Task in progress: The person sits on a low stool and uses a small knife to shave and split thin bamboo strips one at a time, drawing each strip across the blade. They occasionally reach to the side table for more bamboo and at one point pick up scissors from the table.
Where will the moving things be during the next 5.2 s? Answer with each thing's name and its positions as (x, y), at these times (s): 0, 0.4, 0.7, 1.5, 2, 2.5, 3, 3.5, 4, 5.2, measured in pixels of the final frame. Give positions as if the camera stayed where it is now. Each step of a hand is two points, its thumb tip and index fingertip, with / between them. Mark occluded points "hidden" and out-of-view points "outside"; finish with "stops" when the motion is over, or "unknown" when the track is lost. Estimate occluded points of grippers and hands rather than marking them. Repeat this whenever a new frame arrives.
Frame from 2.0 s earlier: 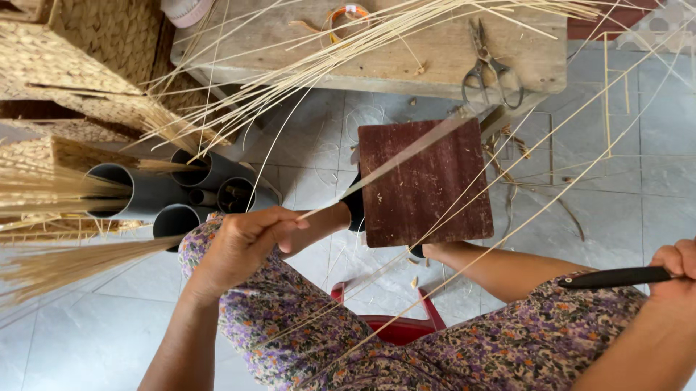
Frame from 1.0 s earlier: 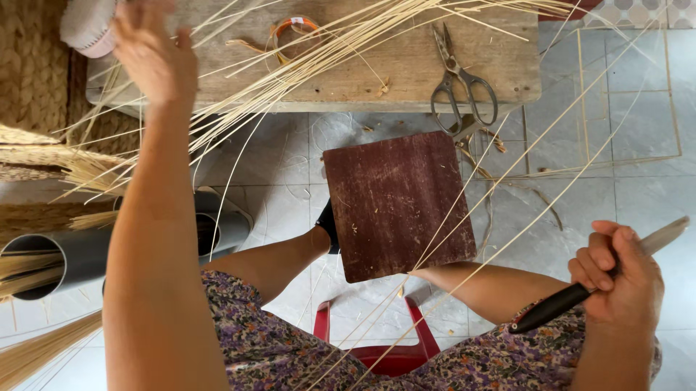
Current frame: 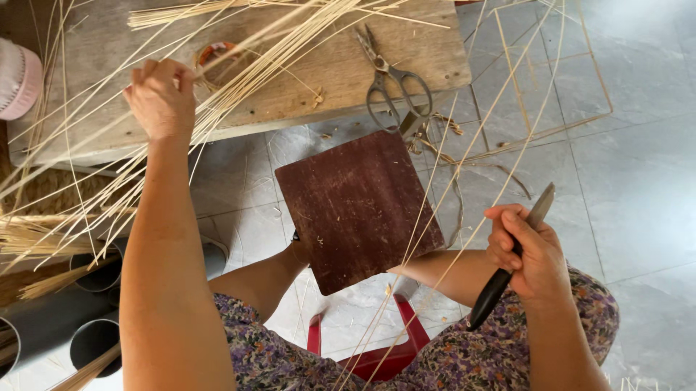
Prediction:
black-handled knife: (513, 258) (521, 269) (518, 272) (520, 268) (527, 285) (527, 313) outside outside outside outside
thin bamboo strip: hidden hidden hidden (224, 32) (195, 6) (299, 195) outside outside outside outside
left hand: (181, 66)/(181, 72) (156, 36)/(163, 34) (190, 60)/(189, 57) (243, 43)/(240, 50) outside/(191, 2) outside outside outside outside outside
right hand: (510, 215)/(494, 217) (518, 224)/(502, 226) (513, 226)/(497, 227) (514, 225)/(497, 226) (521, 238)/(503, 238) (526, 263)/(504, 260) outside outside outside outside

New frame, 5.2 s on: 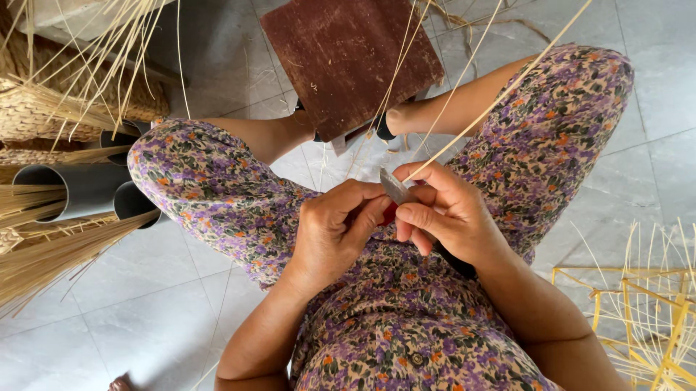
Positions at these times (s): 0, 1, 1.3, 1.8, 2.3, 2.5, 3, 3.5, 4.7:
black-handled knife: (424, 222) (427, 217) (458, 193) (467, 183) (481, 171) (417, 222) (422, 218) (437, 192) (477, 162)
thin bamboo strip: (462, 134) (457, 137) (456, 146) (455, 144) (458, 139) (439, 138) (431, 141) (433, 133) (445, 136)
left hand: (386, 201)/(387, 194) (372, 211)/(376, 204) (359, 218)/(363, 211) (349, 225)/(351, 220) (335, 224)/(339, 220) (344, 216)/(346, 211) (349, 210)/(352, 207) (358, 198)/(362, 191) (359, 197)/(362, 198)
right hand: (406, 206)/(395, 181) (416, 195)/(407, 180) (441, 169)/(432, 155) (454, 157)/(442, 144) (470, 142)/(457, 127) (407, 192)/(392, 169) (408, 191)/(394, 168) (434, 158)/(422, 134) (458, 139)/(445, 118)

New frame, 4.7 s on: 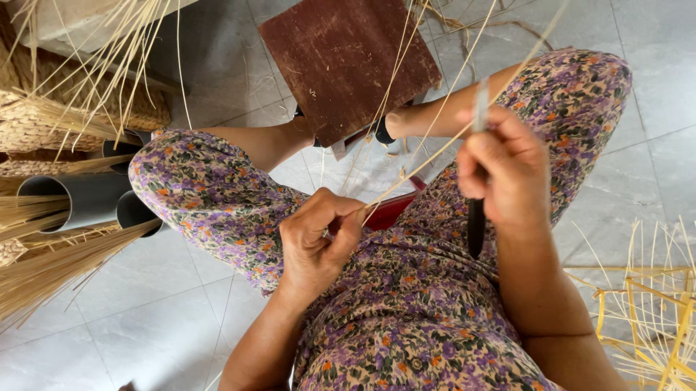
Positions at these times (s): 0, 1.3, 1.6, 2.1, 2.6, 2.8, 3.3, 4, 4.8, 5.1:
black-handled knife: (478, 172) (436, 197) (429, 200) (419, 211) (420, 204) (456, 175) (462, 159) (479, 150) (406, 211) (436, 183)
thin bamboo strip: (446, 147) (426, 144) (420, 144) (410, 149) (403, 148) (419, 146) (380, 151) (410, 114) (393, 160) (407, 158)
left hand: (360, 208)/(363, 210) (325, 213)/(324, 190) (371, 202)/(377, 191) (357, 210)/(364, 201) (339, 217)/(347, 211) (329, 224)/(337, 215) (327, 210)/(336, 201) (276, 206)/(288, 201) (350, 209)/(360, 197) (358, 209)/(365, 198)
right hand: (459, 149)/(445, 128) (422, 172)/(414, 151) (412, 178)/(402, 159) (403, 184)/(390, 167) (406, 171)/(392, 159) (442, 142)/(429, 131) (451, 123)/(435, 108) (471, 119)/(457, 98) (386, 193)/(373, 173) (417, 155)/(409, 141)

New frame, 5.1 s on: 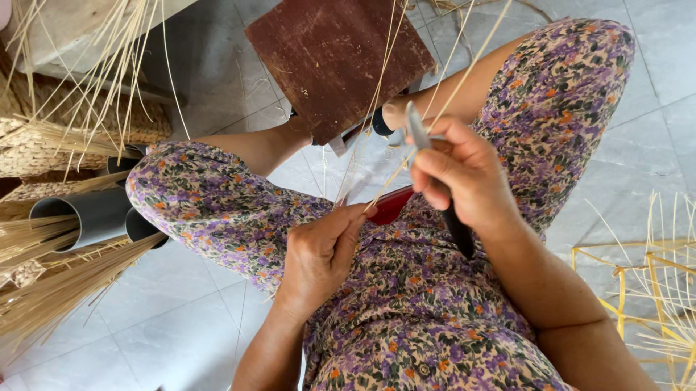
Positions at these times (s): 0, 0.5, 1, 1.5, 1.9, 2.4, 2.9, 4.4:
black-handled knife: (439, 181) (437, 186) (426, 192) (435, 186) (452, 171) (448, 166) (462, 157) (477, 134)
thin bamboo strip: (408, 159) (398, 161) (393, 156) (397, 155) (403, 155) (396, 157) (398, 156) (395, 142)
left hand: (362, 215)/(368, 203) (342, 221)/(349, 213) (331, 227)/(338, 220) (321, 234)/(326, 224) (321, 235)/(330, 221) (337, 219)/(348, 212) (320, 230)/(329, 220) (319, 221)/(328, 214)
right hand: (417, 154)/(408, 141) (421, 157)/(411, 150) (405, 168)/(394, 150) (419, 160)/(407, 143) (435, 142)/(421, 130) (430, 139)/(414, 125) (446, 123)/(432, 104) (458, 99)/(445, 73)

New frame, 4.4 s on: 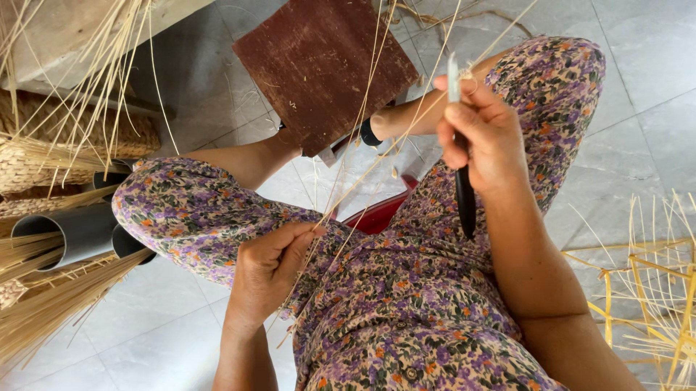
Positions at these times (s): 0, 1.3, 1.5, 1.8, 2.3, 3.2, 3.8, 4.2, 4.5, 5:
black-handled knife: (460, 148) (411, 181) (460, 137) (409, 185) (430, 170) (453, 157) (422, 195) (499, 153) (485, 157) (610, 127)
thin bamboo strip: (383, 156) (361, 172) (376, 168) (368, 159) (381, 162) (358, 203) (384, 171) (401, 174) (398, 174) (300, 154)
left hand: (312, 233)/(320, 226) (304, 251)/(311, 246) (296, 258)/(306, 252) (306, 253)/(317, 249) (315, 252)/(324, 239) (330, 235)/(333, 231) (350, 224)/(358, 214) (311, 253)/(320, 239) (314, 248)/(323, 236) (262, 259)/(272, 248)
right hand: (441, 115)/(429, 91) (393, 155)/(376, 144) (444, 101)/(431, 83) (388, 158)/(376, 147) (413, 136)/(400, 122) (444, 123)/(431, 108) (403, 167)/(393, 160) (487, 115)/(480, 102) (474, 120)/(465, 109) (643, 71)/(645, 49)

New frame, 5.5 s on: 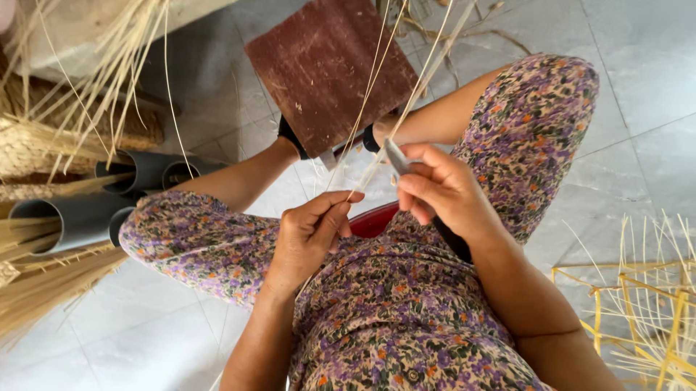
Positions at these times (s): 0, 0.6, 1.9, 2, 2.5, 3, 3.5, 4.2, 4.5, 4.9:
black-handled knife: (426, 201) (407, 218) (431, 216) (408, 222) (458, 192) (421, 209) (403, 224) (407, 220) (432, 196) (394, 207)
thin bamboo strip: (372, 166) (386, 179) (380, 171) (386, 177) (382, 169) (388, 181) (381, 180) (382, 176) (391, 186) (382, 189)
left hand: (348, 204)/(361, 196) (360, 214)/(369, 206) (350, 210)/(363, 207) (357, 210)/(370, 207) (348, 217)/(360, 214) (356, 217)/(364, 206) (354, 213)/(361, 204) (361, 209)/(371, 202) (357, 218)/(372, 217) (340, 216)/(355, 213)
right hand: (397, 185)/(385, 160) (390, 202)/(379, 184) (418, 190)/(402, 154) (392, 208)/(376, 181) (442, 167)/(426, 131) (402, 192)/(386, 174) (391, 208)/(375, 176) (389, 206)/(371, 174) (416, 173)/(402, 157) (380, 197)/(365, 171)

